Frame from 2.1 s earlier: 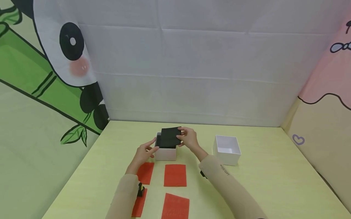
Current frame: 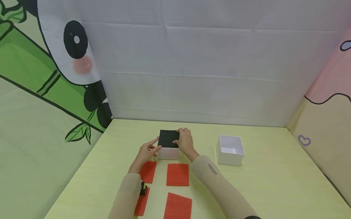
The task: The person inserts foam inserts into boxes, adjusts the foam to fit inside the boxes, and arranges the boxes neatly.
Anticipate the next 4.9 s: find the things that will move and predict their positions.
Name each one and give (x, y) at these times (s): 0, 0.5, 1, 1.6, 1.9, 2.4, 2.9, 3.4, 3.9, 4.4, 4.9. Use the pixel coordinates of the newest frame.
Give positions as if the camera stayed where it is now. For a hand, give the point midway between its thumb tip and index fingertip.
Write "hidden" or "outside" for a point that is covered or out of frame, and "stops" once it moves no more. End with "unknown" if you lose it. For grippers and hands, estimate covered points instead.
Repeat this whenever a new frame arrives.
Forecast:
right hand: (169, 136) (158, 140) (155, 141) (153, 145) (153, 144) (155, 147) (159, 145) (160, 148) (159, 144) (164, 143) (170, 141)

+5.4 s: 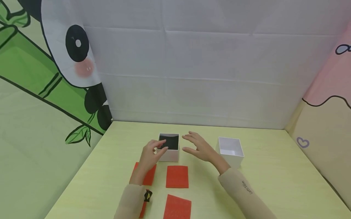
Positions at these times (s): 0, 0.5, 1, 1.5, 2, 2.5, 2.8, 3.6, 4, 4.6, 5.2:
left hand: (162, 144) (167, 149) (173, 153) (176, 156) (177, 158) (176, 159) (175, 160) (175, 166) (178, 176) (180, 202) (176, 213)
right hand: (178, 142) (188, 144) (201, 144) (217, 145) (228, 146) (234, 145) stops

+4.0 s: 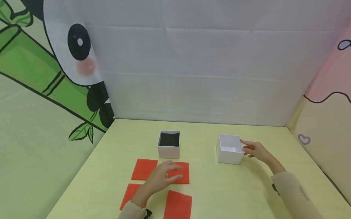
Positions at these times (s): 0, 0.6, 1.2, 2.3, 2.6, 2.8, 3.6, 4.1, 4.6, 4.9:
red foam square: (178, 206) (178, 206) (178, 206) (181, 208) (185, 209) (187, 208) (193, 201) (199, 179) (203, 160) (208, 156)
left hand: (179, 172) (180, 198) (177, 208) (178, 203) (180, 201) (180, 201) (185, 189) (187, 175) (193, 159) (197, 153)

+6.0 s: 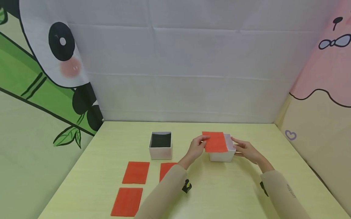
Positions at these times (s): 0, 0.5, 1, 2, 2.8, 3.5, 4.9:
red foam square: (215, 142) (221, 140) (221, 140) (221, 143) (223, 144) (224, 145) (219, 144)
left hand: (203, 139) (209, 137) (211, 138) (213, 138) (221, 148) (221, 147) (212, 153)

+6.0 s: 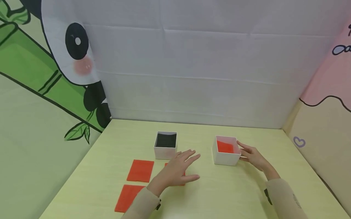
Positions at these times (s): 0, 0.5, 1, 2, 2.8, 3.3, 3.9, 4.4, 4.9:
red foam square: (128, 197) (128, 197) (128, 197) (128, 197) (128, 197) (128, 197) (135, 196) (136, 195) (140, 185)
left hand: (195, 165) (185, 166) (176, 169) (147, 183) (136, 196) (133, 199) (133, 197) (133, 193) (134, 180)

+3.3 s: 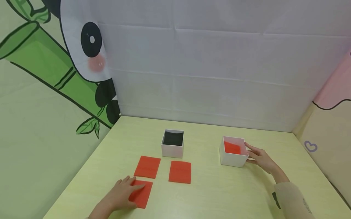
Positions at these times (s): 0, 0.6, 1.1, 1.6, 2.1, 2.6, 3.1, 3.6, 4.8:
red foam square: (140, 194) (140, 194) (141, 193) (146, 184) (160, 172) (173, 165) (183, 159) (194, 154) (215, 140)
left hand: (137, 195) (137, 194) (138, 189) (139, 177) (152, 171) (164, 164) (172, 158) (182, 153) (202, 138)

